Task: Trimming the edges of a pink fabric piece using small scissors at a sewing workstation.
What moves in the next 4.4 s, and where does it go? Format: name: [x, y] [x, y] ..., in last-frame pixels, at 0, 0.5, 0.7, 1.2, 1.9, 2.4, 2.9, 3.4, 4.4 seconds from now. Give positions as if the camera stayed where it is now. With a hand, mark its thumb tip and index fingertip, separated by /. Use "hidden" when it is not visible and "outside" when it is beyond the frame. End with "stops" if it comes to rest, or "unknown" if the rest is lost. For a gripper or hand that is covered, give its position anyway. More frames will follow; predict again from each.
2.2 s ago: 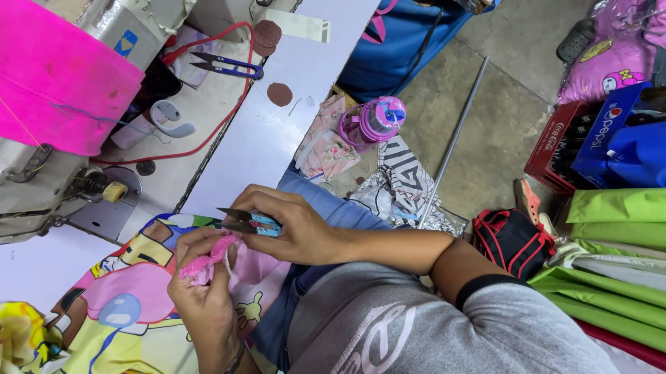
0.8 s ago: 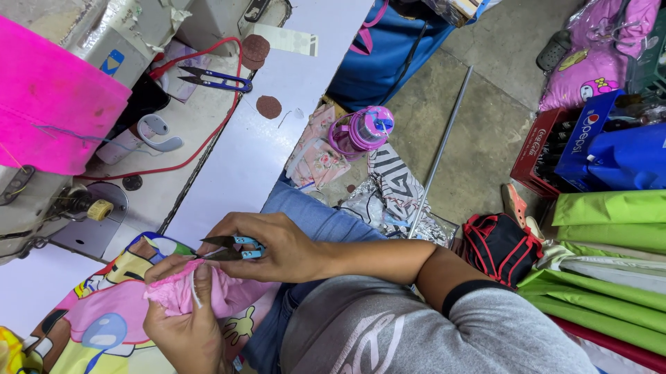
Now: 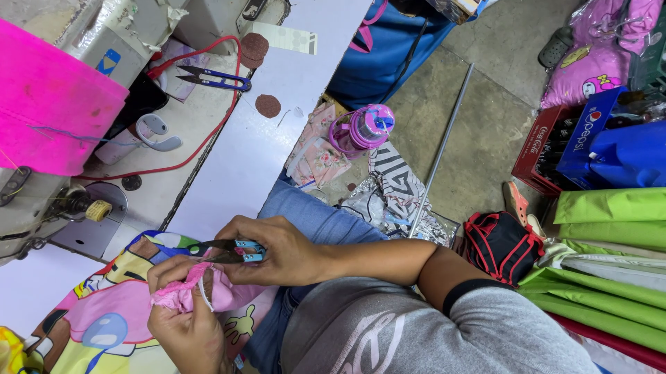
light blue thread snips: [234, 251] [234, 244] [234, 243] [240, 241] [234, 234] [230, 240] [363, 148] [328, 186] [257, 267]
pink fabric with cartoon print: [200, 291] [202, 285] [202, 284] [204, 282] [215, 279] [214, 281] [219, 276] [223, 271] [205, 276]
left hand: [203, 267]/[205, 265] [205, 265]/[214, 265] [206, 264]/[216, 263] [204, 265]/[202, 255] [204, 263]/[203, 257] [204, 264]/[200, 257] [198, 267]/[190, 263] [196, 260]/[188, 255] [203, 256]/[203, 254]
right hand: [221, 274]/[216, 246] [218, 270]/[218, 245] [218, 269]/[219, 243] [222, 263]/[222, 239] [233, 233]/[226, 251] [227, 242]/[236, 256] [373, 134]/[358, 162] [333, 152]/[326, 177] [239, 248]/[247, 284]

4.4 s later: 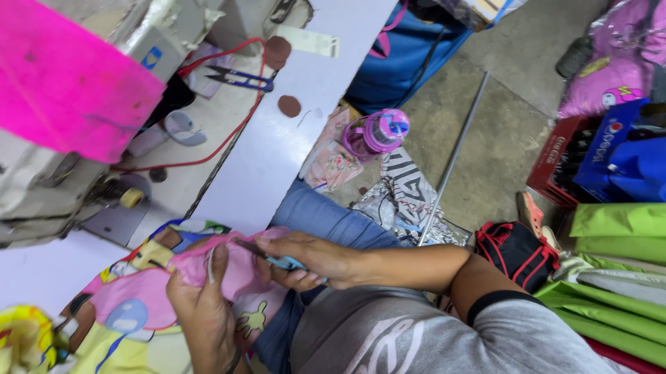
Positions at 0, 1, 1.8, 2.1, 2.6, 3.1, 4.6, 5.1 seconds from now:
light blue thread snips: [275, 259] [272, 252] [277, 252] [286, 254] [258, 237] [261, 229] [257, 246] [262, 248]
pink fabric with cartoon print: [224, 266] [221, 267] [227, 269] [230, 266] [228, 274] [231, 269] [227, 280] [227, 279]
left hand: [223, 247]/[223, 245] [218, 245]/[226, 239] [225, 249]/[234, 241] [226, 248]/[235, 241] [228, 248]/[225, 241] [238, 250]/[240, 241] [231, 261]/[231, 253] [228, 258]/[232, 251]
right hand: [258, 240]/[265, 275] [260, 234]/[275, 272] [262, 237]/[281, 271] [273, 245]/[291, 276] [244, 249]/[243, 238] [248, 240]/[255, 238] [253, 256]/[247, 248] [252, 262]/[246, 246]

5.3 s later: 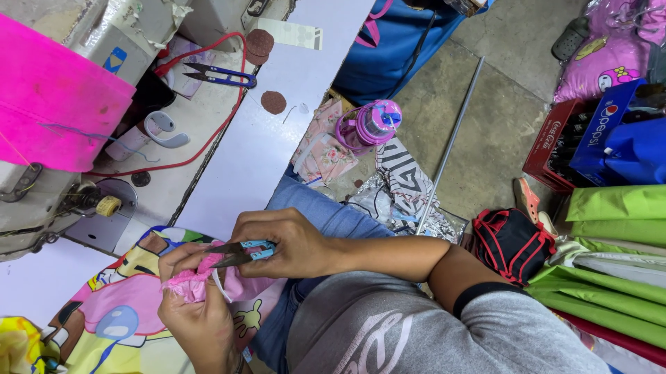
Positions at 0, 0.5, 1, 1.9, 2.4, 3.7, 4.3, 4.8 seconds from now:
light blue thread snips: [243, 252] [257, 264] [301, 358] [258, 231] [254, 233] [256, 236] [252, 234] [250, 219]
pink fabric with cartoon print: [208, 283] [206, 280] [224, 273] [211, 258] [206, 261] [218, 258] [224, 270] [232, 268]
left hand: [211, 262]/[216, 254] [203, 255]/[203, 254] [208, 258]/[208, 255] [197, 237]/[205, 239] [189, 237]/[196, 226] [213, 238]/[218, 231] [235, 250]/[234, 245] [233, 255]/[233, 245]
right hand: [232, 267]/[231, 252] [251, 280]/[206, 251] [344, 298]/[229, 302] [239, 224]/[255, 246] [238, 221]/[257, 248] [238, 229]/[263, 255] [238, 255]/[233, 230] [230, 235]/[229, 232]

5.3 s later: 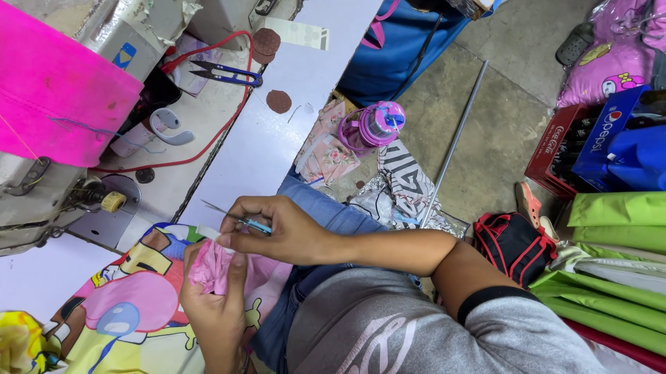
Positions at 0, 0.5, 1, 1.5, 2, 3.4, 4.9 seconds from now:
light blue thread snips: [242, 220] [241, 234] [241, 237] [242, 237] [236, 238] [251, 198] [278, 245]
pink fabric with cartoon print: [227, 270] [215, 280] [216, 284] [217, 281] [213, 290] [222, 256] [227, 255]
left hand: [237, 253]/[222, 245] [215, 258]/[210, 282] [200, 267]/[200, 273] [199, 267]/[199, 293] [193, 283]/[188, 275] [217, 242]/[224, 234] [214, 238]/[220, 232]
right hand: [222, 242]/[224, 237] [227, 258]/[217, 250] [227, 267]/[216, 253] [228, 265]/[220, 253] [226, 260]/[225, 258] [231, 209]/[241, 215] [261, 233]/[271, 260]

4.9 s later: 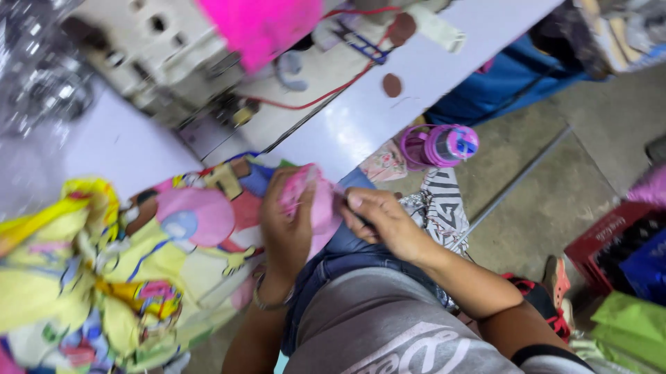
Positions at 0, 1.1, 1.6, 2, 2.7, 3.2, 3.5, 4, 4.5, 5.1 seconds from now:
light blue thread snips: [356, 213] [339, 185] [332, 194] [328, 188] [351, 203] [346, 199] [348, 200] [350, 203] [369, 181] [359, 165]
pink fabric with cartoon print: [312, 203] [307, 214] [304, 220] [295, 219] [308, 208] [306, 197] [307, 200] stops
left hand: [308, 183]/[314, 181] [306, 192]/[304, 192] [308, 201]/[310, 196] [294, 203]/[298, 194] [310, 185]/[301, 205] [304, 175]/[313, 174] [305, 180]/[316, 175] [307, 184]/[319, 180] [313, 186]/[321, 183] [316, 189]/[321, 186]
right hand: [347, 196]/[342, 225] [328, 193]/[325, 178] [327, 200]/[327, 188] [325, 198]/[322, 190] [345, 186]/[342, 217] [344, 183]/[343, 221] [346, 183]/[345, 220] [342, 185]/[348, 221] [328, 185]/[333, 173] [336, 175]/[337, 176]

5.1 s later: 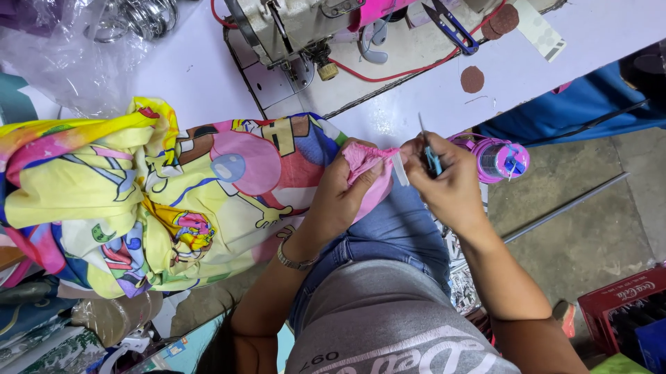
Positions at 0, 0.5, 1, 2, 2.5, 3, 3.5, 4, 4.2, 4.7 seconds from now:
light blue thread snips: [429, 151] [435, 133] [418, 185] [414, 187] [412, 182] [432, 172] [412, 165] [414, 151] [414, 141] [419, 153]
pink fabric with cartoon print: [369, 175] [368, 176] [368, 173] [371, 174] [371, 173] [372, 181] [370, 178] [372, 179] [375, 179] [361, 164]
left hand: [383, 163]/[386, 162] [388, 165]/[389, 157] [379, 159]/[380, 156] [377, 160]/[384, 151] [378, 164]/[385, 151] [370, 167]/[378, 156] [383, 166]/[377, 159] [384, 167]/[384, 162] [378, 175]/[371, 169] [383, 156]/[375, 148]
right hand: [402, 155]/[402, 156] [398, 156]/[399, 153] [419, 171]/[409, 208] [416, 168]/[405, 206] [409, 169]/[409, 207] [395, 161]/[395, 153] [400, 167]/[406, 155] [399, 160]/[406, 149] [399, 145]/[400, 141] [424, 133]/[400, 162]

